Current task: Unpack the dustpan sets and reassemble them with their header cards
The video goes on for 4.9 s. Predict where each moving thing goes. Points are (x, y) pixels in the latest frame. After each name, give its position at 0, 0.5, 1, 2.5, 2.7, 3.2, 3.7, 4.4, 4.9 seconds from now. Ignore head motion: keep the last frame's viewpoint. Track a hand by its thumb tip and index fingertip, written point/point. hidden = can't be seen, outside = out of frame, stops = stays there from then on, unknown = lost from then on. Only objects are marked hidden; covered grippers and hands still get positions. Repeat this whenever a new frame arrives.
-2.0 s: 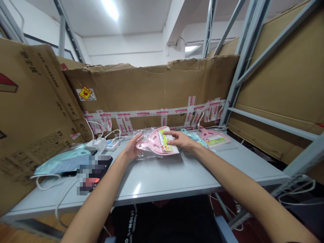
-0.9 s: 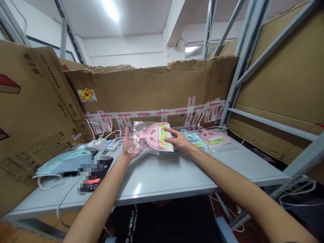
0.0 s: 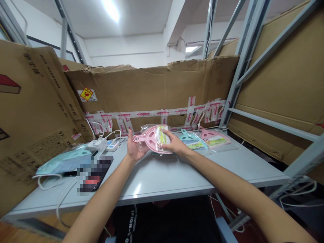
bagged pink dustpan set: (154, 138) (153, 135) (154, 136) (150, 133) (150, 133) (150, 133) (156, 137) stops
left hand: (131, 129)/(149, 128) (134, 132)/(144, 127) (135, 133)/(145, 128) (132, 133)/(138, 127) (130, 133)/(137, 128) (131, 133)/(138, 127) (136, 132)/(145, 128) stops
right hand: (160, 148)/(160, 130) (164, 133)/(165, 124) (166, 131)/(167, 136) (170, 129)/(169, 133) (169, 131)/(166, 136) (169, 130)/(165, 134) (169, 131)/(169, 134) (164, 144)/(164, 139) (163, 140)/(164, 138)

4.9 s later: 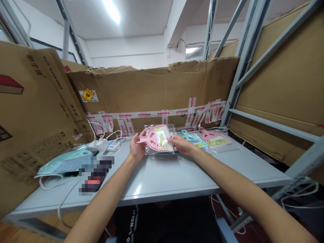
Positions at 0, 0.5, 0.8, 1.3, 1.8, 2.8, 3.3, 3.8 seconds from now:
bagged pink dustpan set: (158, 138) (157, 138) (157, 147) (160, 147) (151, 146) (135, 145) (137, 147) (137, 147)
left hand: (139, 133)/(147, 128) (137, 132)/(144, 129) (140, 133)/(150, 131) (143, 131)/(151, 136) unknown
right hand: (164, 141)/(165, 139) (169, 136)/(171, 138) (178, 125)/(176, 131) (167, 142)/(166, 138) (169, 134)/(170, 135) (176, 144)/(174, 140) (176, 144)/(174, 141) (189, 131)/(190, 131)

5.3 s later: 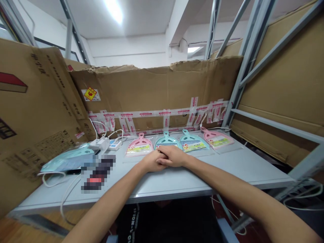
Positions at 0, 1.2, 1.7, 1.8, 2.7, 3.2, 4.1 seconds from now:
pink dustpan: (215, 137) (215, 137) (215, 137) (215, 137) (192, 138) (170, 142) (166, 134)
pink brush with white bristles: (218, 140) (218, 140) (218, 140) (218, 140) (190, 141) (168, 144) (164, 137)
green and yellow header card: (219, 142) (219, 142) (219, 142) (219, 142) (194, 156) (162, 191) (162, 191)
clear plastic bag: (218, 140) (218, 140) (218, 140) (218, 140) (192, 144) (170, 144) (166, 134)
left hand: (168, 165)/(172, 164) (166, 163)/(169, 162) (168, 157)/(164, 160) (168, 156)/(163, 160) (178, 155)/(178, 145) (174, 155)/(173, 154) (161, 139)/(160, 143)
right hand: (156, 163)/(157, 156) (156, 161)/(156, 152) (190, 127)/(190, 129) (199, 129)/(200, 129) (189, 121)/(190, 124) (176, 129)/(176, 133) (178, 128)/(177, 128)

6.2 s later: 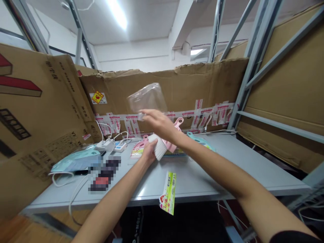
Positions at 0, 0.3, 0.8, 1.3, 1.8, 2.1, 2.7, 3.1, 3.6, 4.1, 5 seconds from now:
pink dustpan: hidden hidden hidden (168, 134) (185, 139) (190, 143) (186, 143) (186, 142) (186, 138) (190, 140) (198, 147)
pink brush with white bristles: hidden hidden hidden (163, 144) (183, 150) (189, 152) (193, 157) (195, 159) (233, 147) stops
green and yellow header card: (169, 193) (169, 193) (169, 193) (169, 193) (169, 193) (175, 186) (192, 176) (181, 178) stops
clear plastic bag: (147, 101) (100, 120) (107, 132) (113, 129) stops
teal dustpan: (200, 142) (200, 142) (200, 142) (200, 142) (200, 142) (200, 142) (200, 142) (200, 142) (200, 142) (215, 137) (188, 126)
teal brush with blue bristles: hidden (200, 147) (200, 147) (200, 147) (200, 147) (200, 147) (200, 147) (200, 147) (200, 147) (210, 142) (175, 133)
green and yellow header card: hidden (197, 150) (197, 150) (197, 150) (197, 150) (197, 150) (197, 150) (197, 150) (197, 150) (215, 144) (178, 134)
clear plastic bag: (201, 144) (201, 144) (201, 144) (201, 144) (201, 144) (201, 144) (201, 144) (201, 144) (201, 144) (214, 142) (180, 131)
right hand: (148, 121)/(141, 122) (110, 130)/(109, 130) (122, 139)/(120, 137) (173, 128)/(175, 127) (184, 134)/(184, 134) (188, 136)/(188, 135) (187, 142)/(186, 138) (187, 142)/(184, 138) (215, 134)/(216, 133) (210, 132)/(207, 133) (187, 124)/(187, 124)

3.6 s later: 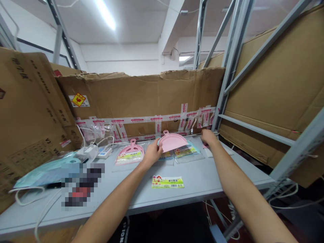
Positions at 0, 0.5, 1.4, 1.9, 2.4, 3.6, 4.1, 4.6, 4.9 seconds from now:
pink dustpan: (172, 142) (175, 144) (185, 150) stops
teal dustpan: (189, 147) (193, 141) (164, 133) (160, 138) (155, 134) (149, 134) (151, 135) (153, 137) (154, 138)
teal brush with blue bristles: (188, 150) (195, 144) (162, 137) (157, 139) (153, 136) (148, 139) (149, 140) (150, 142) (151, 143)
green and yellow header card: (186, 153) (198, 146) (162, 139) (152, 141) (148, 138) (138, 144) (140, 145) (142, 146) (143, 146)
clear plastic bag: (188, 152) (196, 145) (163, 136) (159, 138) (154, 135) (161, 110) (85, 123) (93, 137) (93, 137)
left hand: (160, 148)/(160, 139) (165, 150)/(167, 147) (161, 139)/(162, 137) (154, 141)/(155, 138) (150, 137)/(149, 134) (144, 138)/(144, 137) unknown
right hand: (200, 136)/(201, 135) (196, 135)/(192, 136) (173, 128)/(173, 128) (174, 133)/(173, 135) (173, 129)/(169, 130) (171, 98)/(170, 100) (100, 136)/(98, 139) (125, 134)/(118, 134) (165, 123)/(169, 118)

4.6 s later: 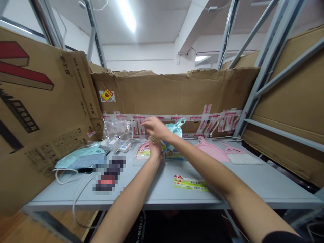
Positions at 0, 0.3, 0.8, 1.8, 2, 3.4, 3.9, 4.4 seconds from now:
green and yellow header card: (190, 184) (190, 184) (190, 184) (190, 184) (198, 191) (191, 179) (183, 178) (183, 178)
teal dustpan: (174, 135) (176, 136) (192, 142) (195, 146) stops
teal brush with blue bristles: (174, 139) (176, 140) (196, 144) (199, 151) (199, 151) (201, 149) (234, 145) (255, 151)
green and yellow header card: (161, 143) (162, 143) (180, 147) (193, 202) (192, 202) (190, 177) (183, 175) (183, 175)
bagged teal dustpan set: (173, 153) (173, 153) (173, 153) (173, 153) (173, 153) (173, 153) (173, 153) (180, 151)
right hand: (148, 129)/(142, 129) (188, 122)/(191, 118) (195, 133)/(198, 130) (196, 136)/(196, 130) (196, 134)/(196, 132) (200, 135)/(194, 133) (219, 131)/(221, 131) (215, 136)/(216, 136)

